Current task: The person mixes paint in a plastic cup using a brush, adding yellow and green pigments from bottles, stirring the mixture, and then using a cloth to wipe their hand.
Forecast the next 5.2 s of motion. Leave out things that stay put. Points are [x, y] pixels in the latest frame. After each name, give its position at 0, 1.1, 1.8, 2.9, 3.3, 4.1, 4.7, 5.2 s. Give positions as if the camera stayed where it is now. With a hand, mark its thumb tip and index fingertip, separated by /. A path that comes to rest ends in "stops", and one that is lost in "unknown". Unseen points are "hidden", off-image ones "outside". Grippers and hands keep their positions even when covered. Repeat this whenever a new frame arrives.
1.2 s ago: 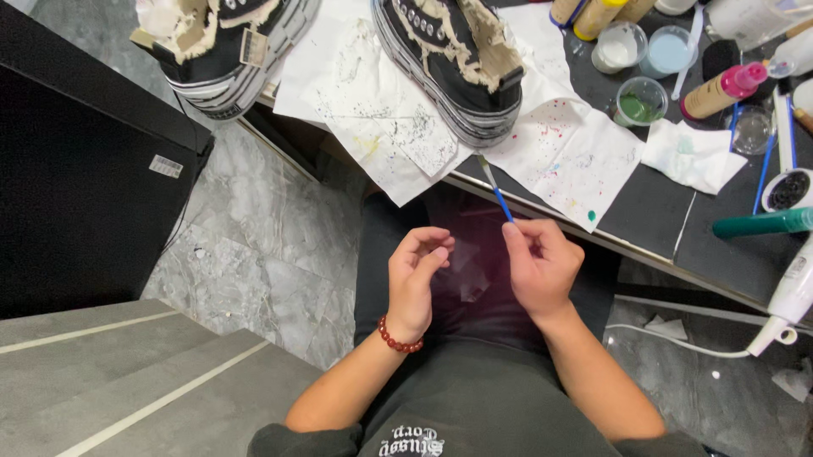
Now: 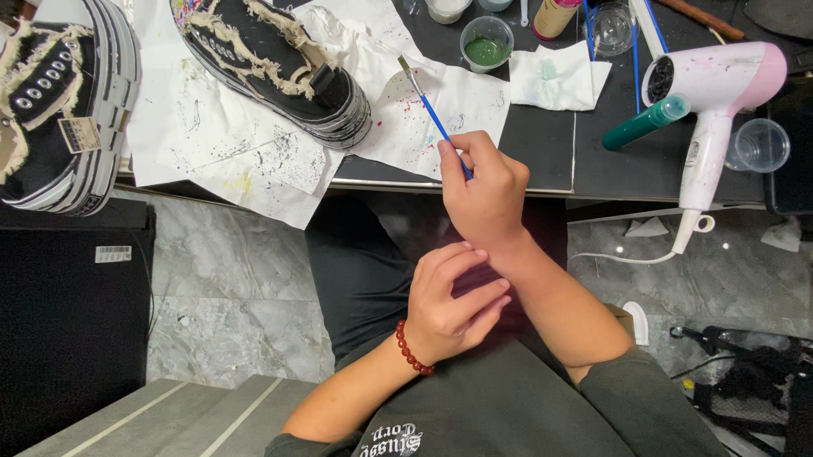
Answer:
blue-handled paintbrush: [436, 119] [498, 123] [500, 125] [488, 118] [397, 117] [439, 139] [500, 149] [512, 153]
white paper tissue: hidden hidden hidden outside [506, 242] [522, 276] [541, 283] [452, 335]
left hand: [502, 298]/[504, 281] [191, 170]/[181, 171] [147, 220]/[136, 221] outside [522, 289]/[525, 268] [557, 338]/[549, 311] [576, 348]/[573, 339] [474, 361]/[455, 343]
right hand: [443, 143]/[452, 145] [509, 152]/[515, 153] [515, 158]/[522, 158] [501, 148]/[509, 150] [420, 149]/[432, 150] [443, 179]/[455, 180] [486, 184]/[490, 187] [510, 184]/[508, 205]

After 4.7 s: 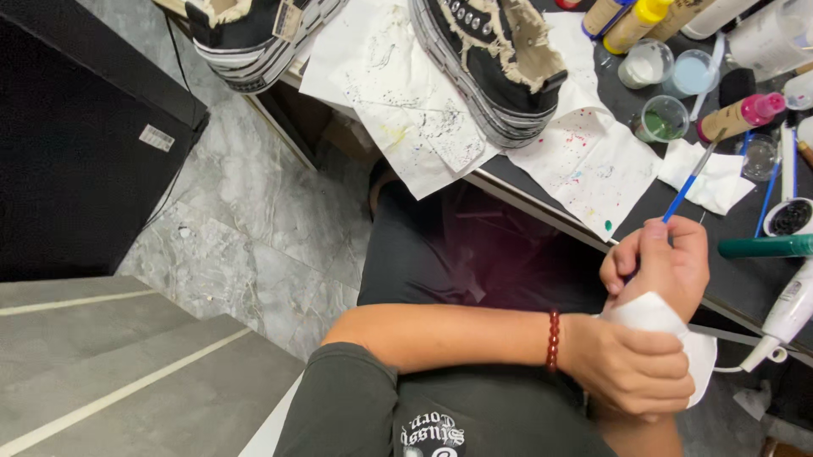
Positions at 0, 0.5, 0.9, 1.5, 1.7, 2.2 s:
blue-handled paintbrush: [683, 190] [679, 200] [710, 201] [665, 216] [653, 220] [645, 207]
white paper tissue: [658, 325] [575, 332] [447, 279] [373, 232] [365, 201] outside
left hand: [669, 396]/[675, 386] [591, 363]/[575, 340] [442, 244]/[439, 268] [350, 199]/[364, 222] [345, 162]/[352, 183] outside
right hand: [648, 215]/[647, 220] [657, 227]/[644, 244] [689, 236]/[686, 243] [659, 241]/[658, 245] [650, 241]/[651, 239] [646, 239]/[647, 227]

